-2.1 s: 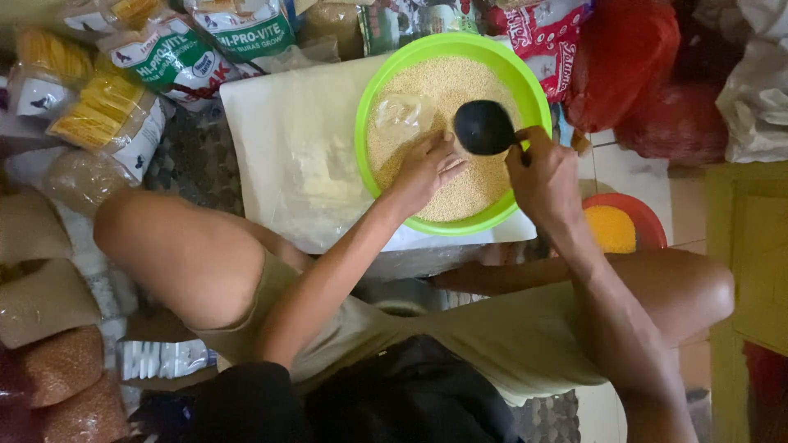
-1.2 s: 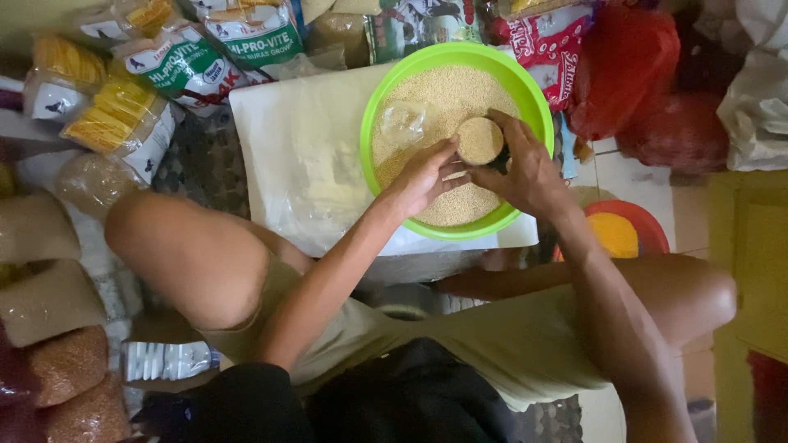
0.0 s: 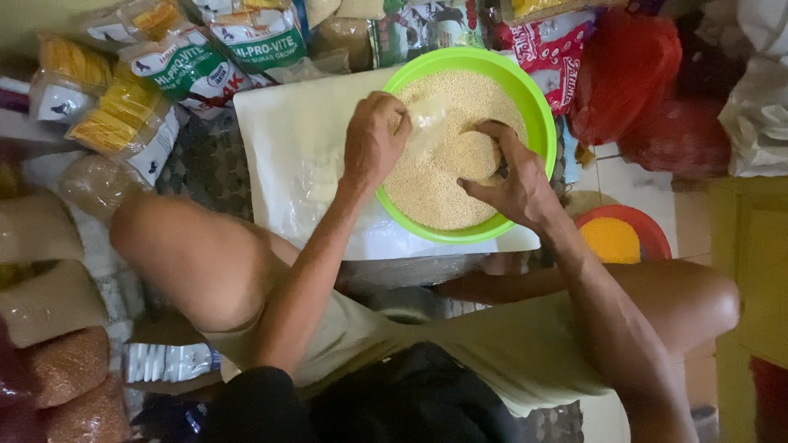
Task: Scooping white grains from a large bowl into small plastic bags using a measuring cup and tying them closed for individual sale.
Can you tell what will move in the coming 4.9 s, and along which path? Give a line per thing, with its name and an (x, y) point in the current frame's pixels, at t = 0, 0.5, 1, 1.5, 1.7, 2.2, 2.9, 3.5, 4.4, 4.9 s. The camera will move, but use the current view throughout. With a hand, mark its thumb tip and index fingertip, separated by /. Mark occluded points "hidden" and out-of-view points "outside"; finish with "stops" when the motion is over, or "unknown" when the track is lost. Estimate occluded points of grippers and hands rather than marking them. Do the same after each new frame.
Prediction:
black scoop: (502, 158) (502, 158) (502, 158) (502, 158) (502, 158) (502, 158) (502, 158) (502, 158) (490, 119) (514, 119)
clear measuring cup: (475, 156) (467, 160) (470, 163) (474, 151) (474, 148) (454, 136) (489, 118) (463, 111) (491, 180) (484, 172)
small clear plastic bag: (424, 124) (450, 128) (459, 131) (457, 133) (456, 131) (436, 135) stops
left hand: (405, 114)/(404, 112) (442, 135)/(444, 114) (458, 153)/(466, 145) (457, 144)/(457, 138) (453, 143)/(453, 137) (432, 123)/(433, 121) (425, 124)/(416, 117) (453, 119)/(454, 112) (479, 189)/(476, 182) (477, 183)/(472, 175)
right hand: (464, 182)/(479, 126) (459, 182)/(479, 136) (456, 174)/(471, 131) (455, 167)/(479, 125) (453, 169)/(483, 120) (434, 150)/(457, 106) (477, 132)/(504, 94) (484, 141)/(517, 108) (516, 139)/(520, 146) (543, 141)/(546, 154)

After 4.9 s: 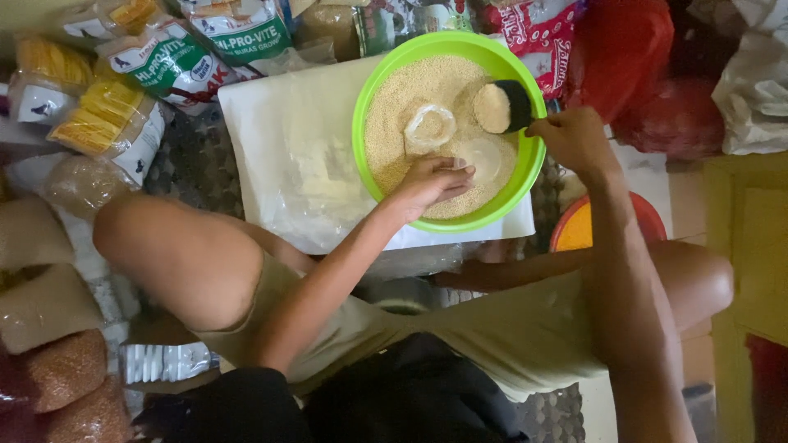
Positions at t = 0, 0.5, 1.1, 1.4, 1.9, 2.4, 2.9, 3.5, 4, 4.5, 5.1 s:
black scoop: (505, 107) (502, 126) (501, 108) (497, 130) (516, 121) (498, 136) (512, 131) (521, 122) (496, 127) (470, 135) (470, 135)
clear measuring cup: (477, 161) (474, 149) (476, 157) (475, 153) (472, 151) (473, 153) (474, 149) (478, 152) (481, 149) (481, 146) (449, 154)
left hand: (470, 173)/(465, 166) (470, 159)/(462, 160) (466, 170)/(460, 160) (466, 172)/(460, 158) (466, 168)/(455, 157) (467, 168)/(453, 154) (470, 164)/(457, 155) (469, 166)/(461, 154) (470, 161)/(465, 153) (457, 159)/(444, 172) (427, 134)/(426, 115)
right hand: (535, 128)/(539, 141) (536, 146)/(550, 163) (530, 132)/(530, 129) (523, 146)/(530, 162) (554, 144)/(563, 157) (531, 157)/(534, 168) (544, 155)/(549, 147) (548, 146)/(557, 141) (510, 165)/(530, 134) (473, 172)/(488, 122) (440, 179)/(459, 135)

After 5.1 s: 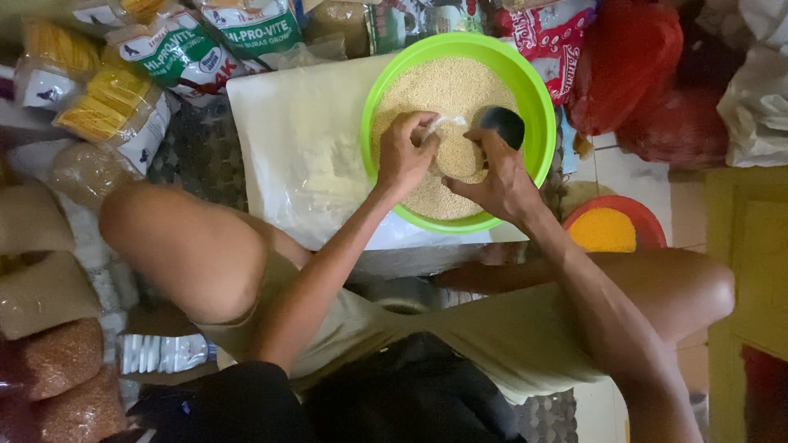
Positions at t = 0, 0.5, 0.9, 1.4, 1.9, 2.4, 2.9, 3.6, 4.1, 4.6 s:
black scoop: (502, 127) (502, 127) (502, 127) (502, 127) (502, 127) (502, 127) (502, 127) (505, 140) (514, 142) (513, 150)
clear measuring cup: (459, 155) (458, 153) (461, 143) (457, 139) (452, 118) (461, 111) (491, 103) (476, 113) (484, 125) (482, 135)
small clear plastic bag: (445, 127) (444, 129) (447, 126) (439, 138) (431, 134) (420, 131) (422, 125) (435, 111) stops
left hand: (437, 134)/(437, 115) (448, 135)/(450, 128) (447, 134)/(448, 129) (436, 123)/(439, 119) (424, 116)/(428, 110) (406, 100)/(407, 98) (410, 101)/(391, 82) (459, 125)/(458, 115) (466, 138)/(467, 126) (467, 144)/(466, 132)
right hand: (448, 179)/(469, 136) (444, 174)/(470, 120) (442, 161)/(471, 125) (455, 160)/(462, 124) (438, 117)/(448, 116) (463, 106)/(460, 117) (470, 132)/(498, 82) (508, 170)/(531, 166) (528, 152)/(530, 150) (535, 157)/(549, 160)

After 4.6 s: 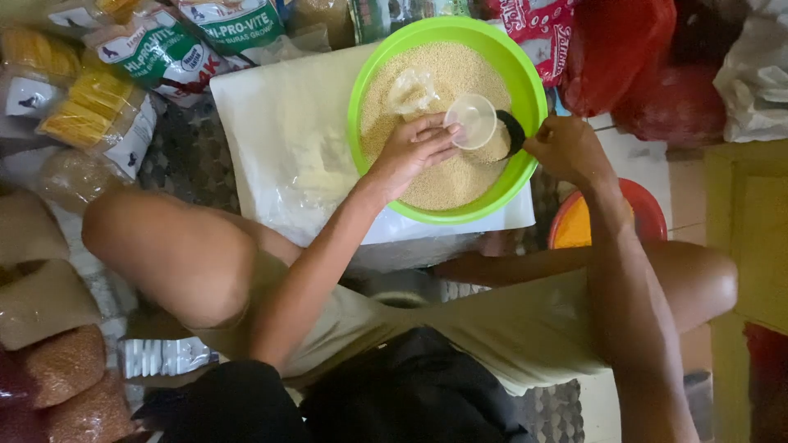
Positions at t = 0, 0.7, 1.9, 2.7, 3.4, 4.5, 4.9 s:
black scoop: (500, 137) (512, 122) (509, 102) (517, 107) (490, 130) (497, 128) (510, 115)
clear measuring cup: (470, 122) (471, 146) stops
left hand: (455, 132)/(455, 120) (468, 151)/(455, 145) (466, 154)/(454, 141) stops
right hand: (526, 142)/(541, 145) (551, 139)/(561, 139) (541, 124)/(551, 122) (558, 125)/(564, 130) (529, 144)/(530, 150) (538, 144)/(555, 143) (549, 136)/(557, 136)

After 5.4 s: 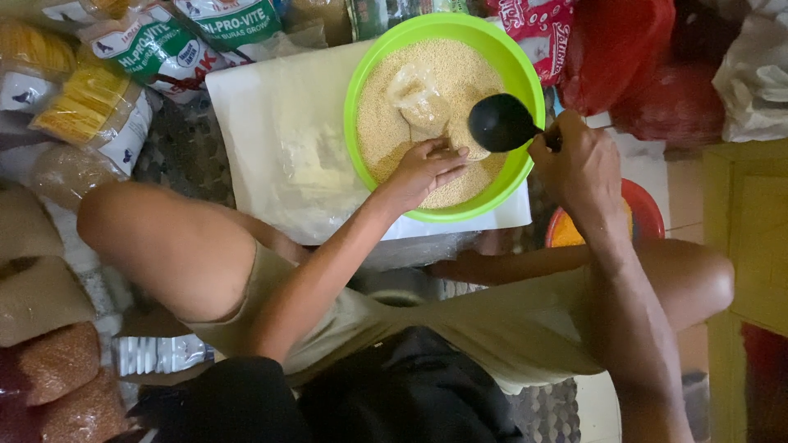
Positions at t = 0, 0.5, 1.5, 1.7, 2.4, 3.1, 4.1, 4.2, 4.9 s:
black scoop: (501, 123) (500, 114) (499, 134) (476, 127) stops
clear measuring cup: (467, 138) (471, 140) (475, 138) (477, 134) (481, 132) (471, 140) (467, 155) (463, 157) (469, 150)
small clear plastic bag: (419, 98) (419, 98) (419, 98) (419, 98) (420, 106) (422, 120) (443, 122) stops
left hand: (464, 155)/(449, 142) (464, 158)/(453, 143) (465, 150)/(456, 140) (466, 146)/(459, 137) (393, 94)/(381, 75) (428, 116)/(412, 103) (451, 122)/(452, 112) (452, 123)/(454, 110) (453, 126)/(455, 124)
right hand: (541, 141)/(554, 139) (535, 136)/(547, 136) (513, 149)/(532, 152) (489, 168)/(501, 115) (469, 160)/(486, 105) (464, 167)/(473, 113) (462, 175)/(473, 128) (453, 179)/(465, 134) (455, 174)/(473, 126)

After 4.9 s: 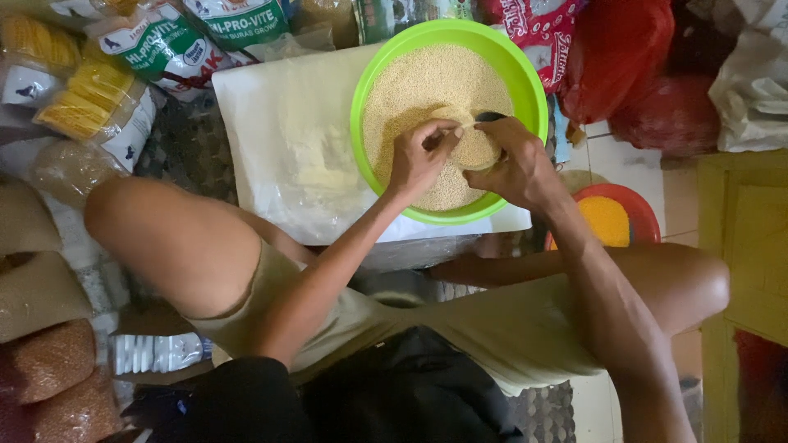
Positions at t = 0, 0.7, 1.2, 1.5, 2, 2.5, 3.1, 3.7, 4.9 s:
clear measuring cup: (475, 150) (477, 144) (476, 143) (475, 142) (475, 141) (475, 138) (468, 130) (506, 95) (489, 146)
left hand: (459, 127)/(461, 125) (456, 128)/(458, 126) (458, 124)/(459, 123) (460, 126)/(460, 126) (461, 125)/(466, 121) (463, 123)/(465, 117) (457, 121)/(462, 117) (446, 112)/(451, 109) (443, 107)/(443, 94)
right hand: (460, 174)/(479, 127) (459, 172)/(479, 125) (465, 172)/(478, 125) (465, 173)/(480, 125) (460, 166)/(476, 120) (459, 167)/(479, 117) (454, 159)/(479, 114) (505, 123)/(526, 67) (484, 114)/(494, 120)

